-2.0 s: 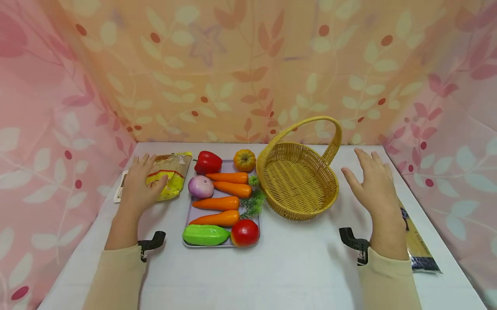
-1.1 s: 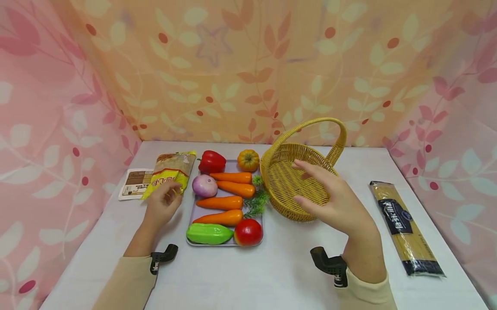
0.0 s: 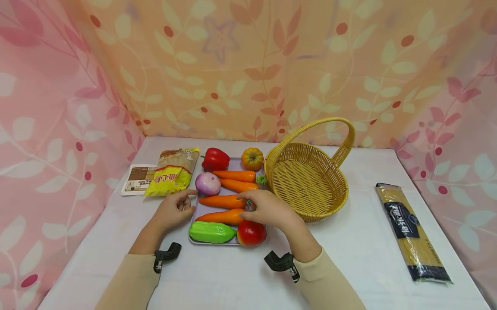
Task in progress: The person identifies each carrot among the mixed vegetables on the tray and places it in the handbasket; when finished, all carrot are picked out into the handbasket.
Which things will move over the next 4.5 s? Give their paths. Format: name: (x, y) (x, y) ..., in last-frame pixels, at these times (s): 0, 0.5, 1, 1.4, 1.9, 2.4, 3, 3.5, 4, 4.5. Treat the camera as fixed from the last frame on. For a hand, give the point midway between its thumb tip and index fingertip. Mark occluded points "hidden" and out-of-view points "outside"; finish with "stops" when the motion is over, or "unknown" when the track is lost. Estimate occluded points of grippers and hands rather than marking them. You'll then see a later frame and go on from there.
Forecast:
orange carrot with green top: (225, 216) (225, 216) (225, 216) (225, 208) (229, 209) (240, 201) (292, 183) (348, 166) (327, 162) (305, 170)
right hand: (238, 209) (238, 215) (239, 214) (231, 207) (239, 210) (257, 204) (316, 193) (372, 178) (340, 167) (313, 178)

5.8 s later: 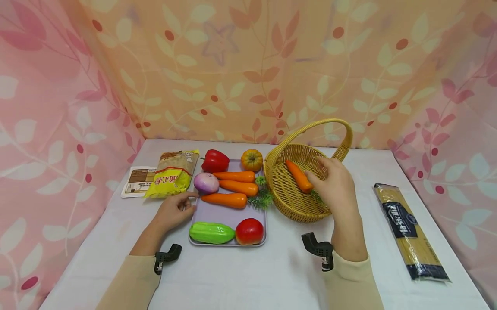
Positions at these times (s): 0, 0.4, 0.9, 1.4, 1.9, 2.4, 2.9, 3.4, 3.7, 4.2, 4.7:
orange carrot with green top: (228, 200) (228, 200) (228, 200) (226, 199) (228, 201) (231, 200) (233, 198) (249, 188) (275, 178) (336, 166) (360, 164)
right hand: (312, 164) (283, 173) (243, 196) (239, 203) (245, 204) (238, 201) (244, 204) (269, 196) (299, 190) (364, 182) (384, 176)

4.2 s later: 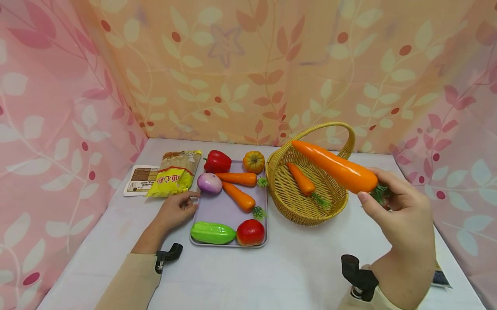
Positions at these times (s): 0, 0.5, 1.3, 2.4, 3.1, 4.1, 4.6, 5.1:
orange carrot with green top: (339, 169) (363, 167) (324, 171) (306, 179) stops
right hand: (366, 185) (386, 180) (335, 175) (314, 193) (325, 168) (253, 191) (240, 198) (246, 202)

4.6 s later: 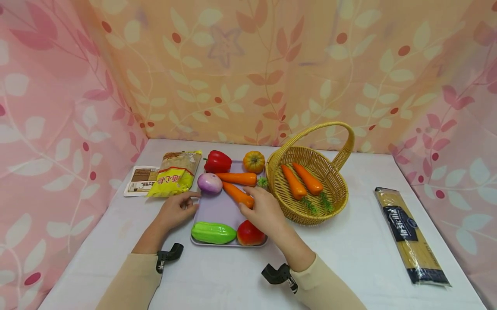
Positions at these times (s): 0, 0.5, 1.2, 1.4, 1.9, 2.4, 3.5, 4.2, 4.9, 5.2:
orange carrot with green top: (239, 195) (240, 195) (240, 195) (240, 195) (242, 190) (262, 174) (363, 170) (336, 168) (313, 174) (313, 177)
right hand: (240, 197) (247, 202) (248, 203) (249, 204) (252, 197) (277, 186) (382, 188) (348, 176) (322, 181) (321, 185)

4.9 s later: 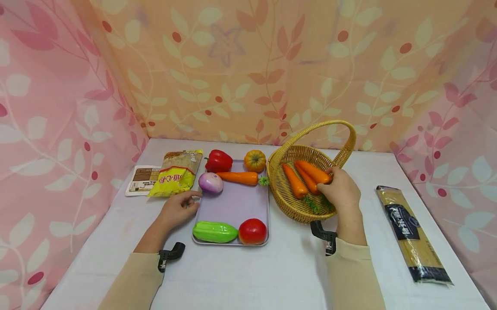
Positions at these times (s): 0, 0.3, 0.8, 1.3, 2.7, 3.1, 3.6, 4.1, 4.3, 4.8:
orange carrot with green top: (315, 173) (315, 176) (304, 179) stops
right hand: (324, 180) (322, 184) (317, 182) (323, 167) (240, 184) (249, 182) (250, 189) (250, 186) (252, 187) (251, 199)

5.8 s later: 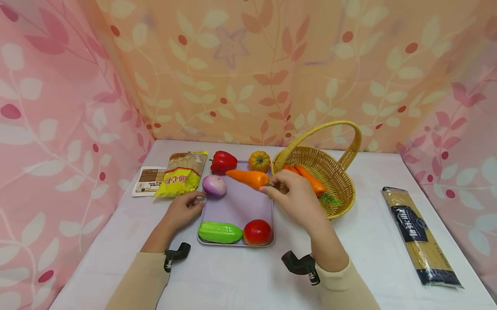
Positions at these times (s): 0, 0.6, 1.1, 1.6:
orange carrot with green top: (250, 178) (295, 164) (345, 162) hidden
right hand: (264, 191) (320, 180) (374, 181) unknown

